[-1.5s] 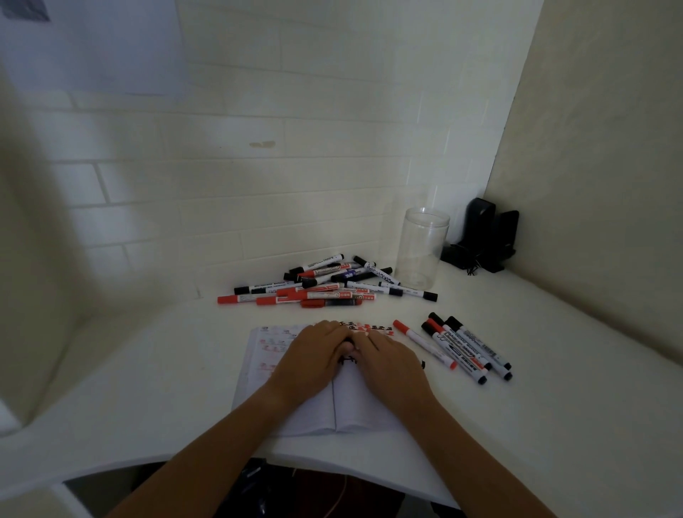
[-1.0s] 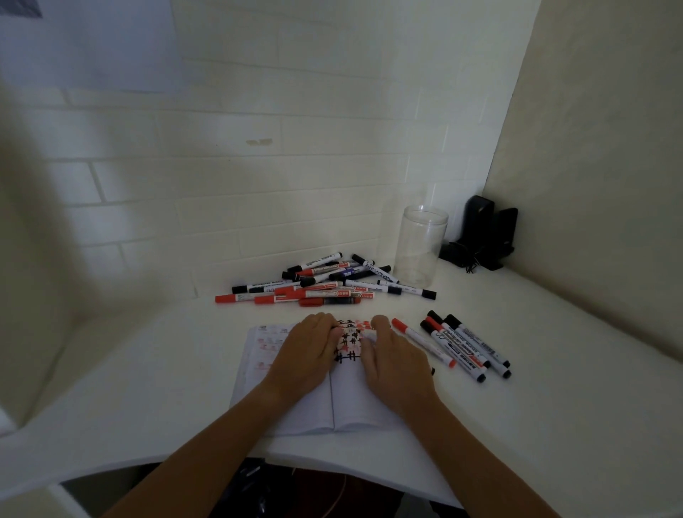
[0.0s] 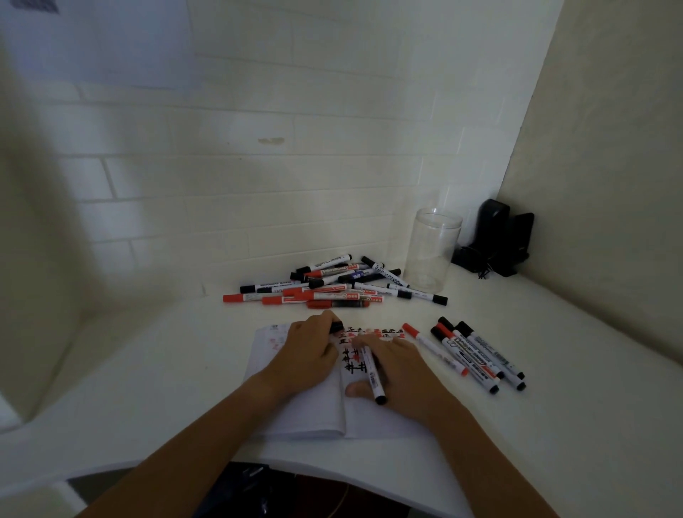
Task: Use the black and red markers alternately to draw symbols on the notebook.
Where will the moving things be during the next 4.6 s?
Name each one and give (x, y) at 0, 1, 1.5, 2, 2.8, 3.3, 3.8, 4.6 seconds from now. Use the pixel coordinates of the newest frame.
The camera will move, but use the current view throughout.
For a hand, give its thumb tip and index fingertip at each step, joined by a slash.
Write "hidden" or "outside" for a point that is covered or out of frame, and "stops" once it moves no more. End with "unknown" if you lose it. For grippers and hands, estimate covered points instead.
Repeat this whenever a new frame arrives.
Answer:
white marker with black cap: (371, 372) (405, 345) (395, 351) (402, 347) (407, 345) (400, 350) (390, 353) (361, 352)
left hand: (333, 341)/(337, 336) (361, 375)/(344, 335) (360, 375)/(345, 336) (361, 373)/(344, 333) (359, 374)/(347, 335) (357, 372)/(352, 336) (362, 357)/(359, 348) (351, 348)/(355, 345)
right hand: (343, 388)/(350, 342) (373, 348)/(384, 355) (363, 353)/(377, 360) (372, 352)/(385, 359) (373, 345)/(384, 355) (366, 345)/(375, 345) (381, 340)/(373, 347) (362, 347)/(358, 370)

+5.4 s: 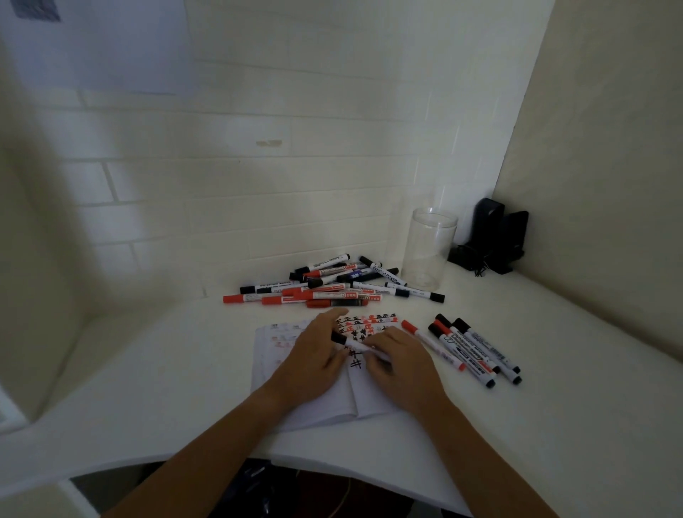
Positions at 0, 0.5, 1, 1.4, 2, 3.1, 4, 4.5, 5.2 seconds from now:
white marker with black cap: (365, 349) (416, 337) (416, 331) (415, 332) (433, 346) stops
black-barreled marker with red cap: (337, 302) (337, 302) (341, 301) (335, 296) (365, 351) (411, 336) (402, 347) stops
left hand: (345, 346)/(345, 312) (329, 321)/(336, 317) (328, 303)/(337, 294) (326, 298)/(333, 290) (353, 349)/(359, 345) (348, 339)/(351, 342) (355, 354)/(356, 348) stops
right hand: (369, 349)/(367, 345) (422, 356)/(426, 338) (422, 349)/(420, 334) (418, 350)/(422, 335) (364, 352)/(364, 349) (395, 329)/(393, 333) (382, 348)/(387, 354) stops

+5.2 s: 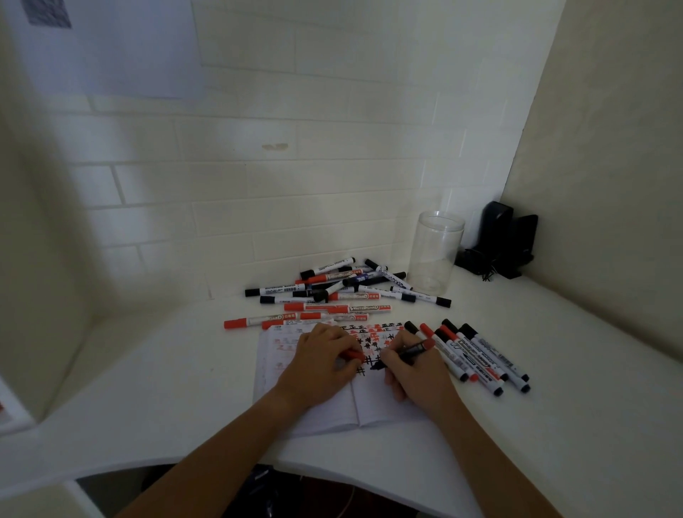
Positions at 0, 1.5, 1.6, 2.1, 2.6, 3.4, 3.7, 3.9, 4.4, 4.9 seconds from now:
black-barreled marker with red cap: (407, 354) (380, 361) (379, 359) (375, 356) (496, 378) outside outside outside hidden hidden
left hand: (360, 359)/(361, 352) (362, 355)/(363, 357) (360, 354)/(363, 352) (352, 355)/(356, 337) (464, 377)/(472, 348) outside outside outside (618, 430)/(634, 434) (333, 334)/(345, 329)
right hand: (385, 349)/(392, 360) (368, 360)/(365, 364) (371, 357)/(368, 358) (376, 359)/(375, 353) (498, 386)/(498, 375) outside outside outside outside (379, 336)/(374, 333)

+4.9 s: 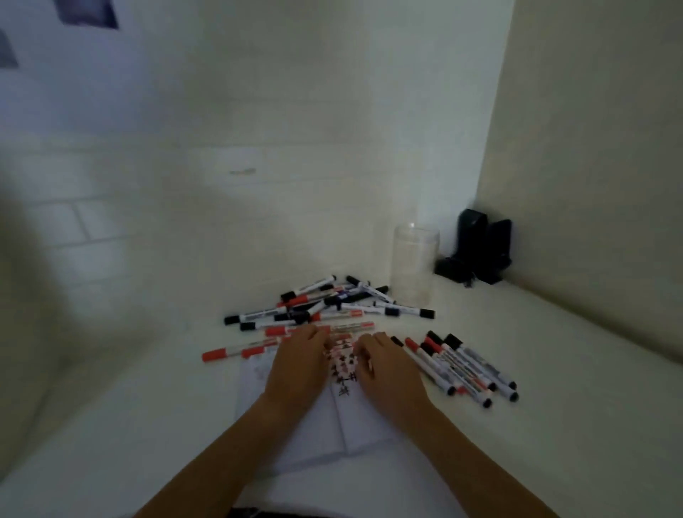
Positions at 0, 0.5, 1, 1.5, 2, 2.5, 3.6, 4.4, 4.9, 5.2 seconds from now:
white marker with red cap: (267, 348) (242, 339) (296, 338) (349, 351) (342, 357) (347, 354) (386, 355) (385, 362) stops
left hand: (316, 357)/(328, 351) (266, 346)/(270, 339) (290, 338)/(294, 331) (338, 349)/(343, 351) (340, 351)/(342, 360) (323, 340)/(332, 351) (342, 365)/(329, 360) stops
right hand: (362, 355)/(357, 352) (341, 353)/(338, 358) (336, 346)/(336, 328) (356, 357)/(356, 350) (345, 362)/(344, 354) (352, 356)/(347, 340) (358, 353)/(368, 361) (367, 367)/(375, 375) stops

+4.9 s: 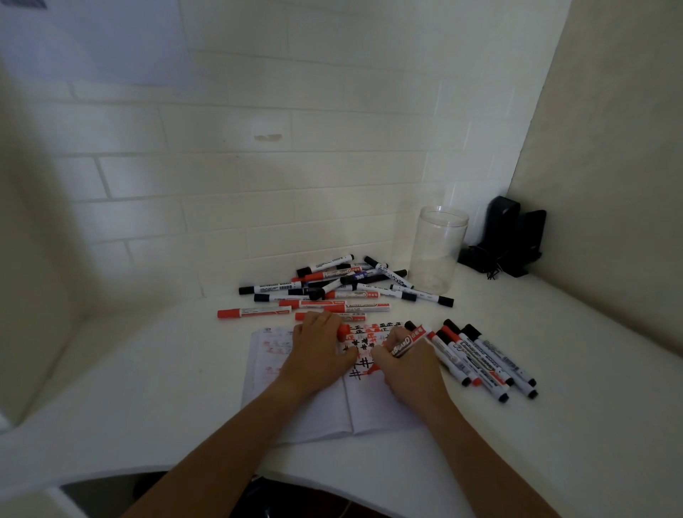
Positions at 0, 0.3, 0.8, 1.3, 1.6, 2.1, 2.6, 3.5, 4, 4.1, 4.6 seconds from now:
white marker with red cap: (401, 347) (400, 347) (402, 346) (403, 341) (393, 341) (377, 340) (362, 342) (370, 351) (423, 328) stops
left hand: (355, 346)/(342, 338) (354, 346)/(343, 340) (353, 344)/(349, 337) (355, 346)/(353, 344) (359, 347)/(361, 345) (371, 344)/(369, 337) (364, 345)/(365, 339) (335, 348)/(350, 319) (335, 330)/(344, 331) (327, 320)/(339, 314) (319, 317)/(320, 308)
right hand: (378, 352)/(388, 359) (375, 352)/(386, 361) (377, 352)/(390, 361) (367, 336)/(371, 337) (385, 328)/(370, 331) (394, 324)/(388, 339) (376, 330)/(377, 359) (362, 350)/(364, 349) (416, 352)/(410, 342) (421, 355)/(414, 341) (412, 355)/(411, 333)

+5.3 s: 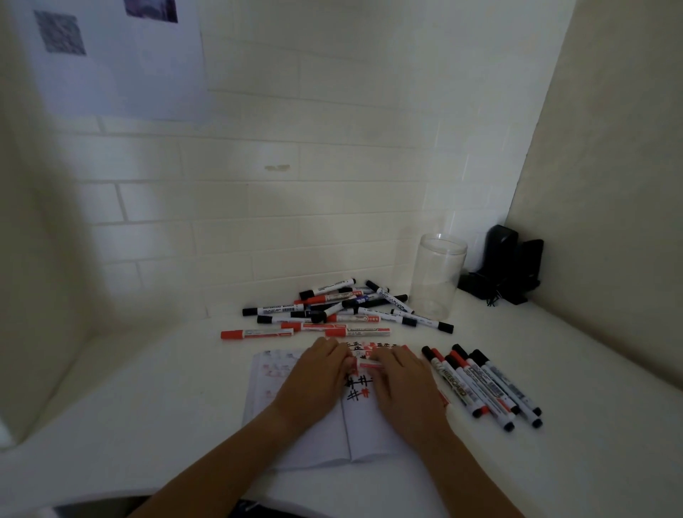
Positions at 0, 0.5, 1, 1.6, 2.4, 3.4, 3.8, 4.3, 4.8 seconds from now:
white marker with red cap: (367, 363) (357, 367) (356, 368) (391, 360) (415, 368) (411, 371) (409, 373) (410, 373) (396, 377)
left hand: (352, 355)/(349, 362) (354, 356)/(353, 367) (354, 354)/(352, 365) (374, 403)/(351, 371) (376, 418)/(355, 373) (376, 415)/(354, 378) (376, 415)/(354, 379) (377, 412)/(355, 380) (378, 408)/(356, 380)
right hand: (374, 366)/(370, 356) (361, 374)/(357, 366) (359, 368)/(355, 352) (405, 357)/(390, 335) (386, 361)/(401, 375) (385, 377)/(400, 382) (384, 376)/(400, 384) (386, 372)/(402, 382) (360, 372)/(372, 370)

